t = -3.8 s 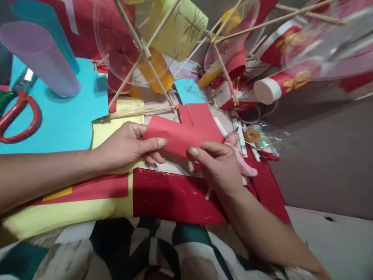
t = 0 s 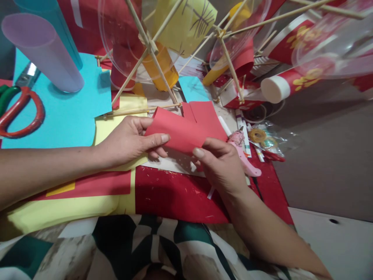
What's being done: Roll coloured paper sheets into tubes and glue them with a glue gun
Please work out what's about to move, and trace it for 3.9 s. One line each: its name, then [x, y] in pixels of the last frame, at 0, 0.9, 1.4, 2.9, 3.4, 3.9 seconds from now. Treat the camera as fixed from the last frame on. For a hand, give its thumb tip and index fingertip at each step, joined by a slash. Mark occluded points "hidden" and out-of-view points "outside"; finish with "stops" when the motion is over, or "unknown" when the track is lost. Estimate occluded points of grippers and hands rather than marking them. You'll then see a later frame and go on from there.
red paper sheet: [177, 131] [178, 135] [181, 134] [179, 159] [183, 155] [181, 134]
left hand: [183, 141]/[172, 145] [181, 141]/[177, 137] [175, 132]/[170, 137] [165, 146]/[177, 147] [160, 146]/[171, 150] [167, 130]/[176, 127]
right hand: [191, 150]/[191, 148] [188, 147]/[191, 157] [190, 145]/[194, 157] [195, 151]/[200, 158] [206, 131]/[205, 150] [209, 140]/[204, 132]

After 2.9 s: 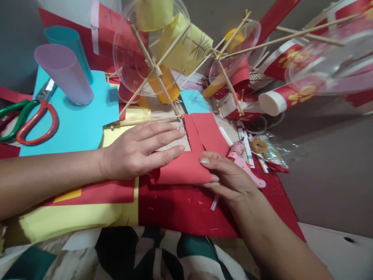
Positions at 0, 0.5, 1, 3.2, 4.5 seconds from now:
red paper sheet: [182, 169] [186, 164] [184, 144] [187, 160] [181, 150]
left hand: [170, 155]/[180, 157] [164, 155]/[175, 159] [171, 140]/[180, 138] [169, 159]/[167, 163] [172, 145]/[176, 148]
right hand: [198, 161]/[203, 168] [208, 142]/[207, 160] [212, 151]/[207, 143] [186, 170]/[196, 173] [211, 149]/[203, 143]

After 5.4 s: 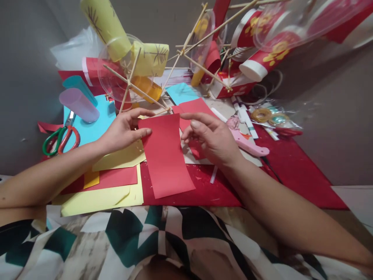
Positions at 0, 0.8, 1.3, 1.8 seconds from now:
red paper sheet: [164, 156] [162, 149] [155, 156] [165, 134]
pink glue gun: [242, 138] [242, 138] [234, 136] [308, 100]
left hand: [155, 133]/[154, 118] [150, 127]/[154, 124] [154, 146]/[159, 143] [165, 106]/[171, 108]
right hand: [189, 121]/[181, 117] [239, 143]/[241, 129] [242, 148]/[241, 137] [270, 124]/[279, 123]

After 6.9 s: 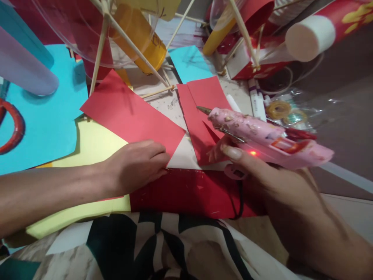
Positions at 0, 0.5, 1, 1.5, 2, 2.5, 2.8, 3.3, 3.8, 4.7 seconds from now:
red paper sheet: [131, 115] [135, 104] [123, 108] [121, 105] stops
pink glue gun: hidden [247, 125] [238, 130] [229, 131] [222, 127] [220, 125] [219, 125] [219, 126] [218, 127] [218, 129]
left hand: [165, 164]/[161, 162] [164, 173]/[170, 153] [161, 183]/[165, 156] [162, 178]/[169, 148] [163, 175]/[171, 147] stops

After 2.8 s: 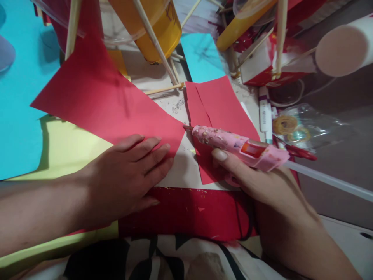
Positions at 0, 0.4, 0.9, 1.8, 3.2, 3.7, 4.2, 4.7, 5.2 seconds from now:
pink glue gun: [239, 146] [239, 147] [238, 149] [239, 152] [238, 163] [238, 165] [237, 171] [236, 176] [234, 178]
left hand: [161, 193]/[172, 161] [159, 195]/[172, 161] [159, 196]/[173, 161] [159, 193]/[171, 161] [157, 190]/[163, 164] [158, 189]/[165, 164] [158, 189]/[164, 165] [158, 190]/[164, 166] [158, 169]/[157, 163]
right hand: [207, 149]/[198, 133] [205, 149]/[196, 135] [206, 152]/[198, 135] [206, 156]/[194, 138] [202, 164]/[192, 147] [199, 168]/[191, 150] [200, 173]/[190, 155] [200, 181]/[187, 162] [201, 186]/[187, 167]

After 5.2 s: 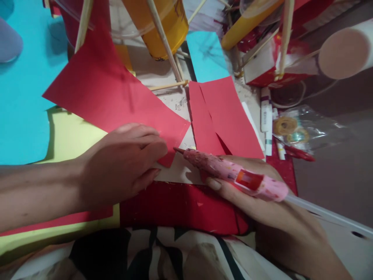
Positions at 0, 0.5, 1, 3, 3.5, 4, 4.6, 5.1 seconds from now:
red paper sheet: [115, 99] [116, 101] [117, 101] [119, 103] [120, 106] hidden [139, 131] [163, 141]
pink glue gun: [234, 173] [232, 178] [231, 184] hidden hidden [271, 144] [309, 179] [309, 179]
left hand: [160, 163]/[159, 157] [158, 165]/[160, 158] [159, 166]/[157, 165] [151, 165]/[151, 171] [153, 177]/[159, 171] unknown
right hand: [202, 180]/[188, 162] [199, 184]/[191, 179] [199, 186]/[188, 175] unknown

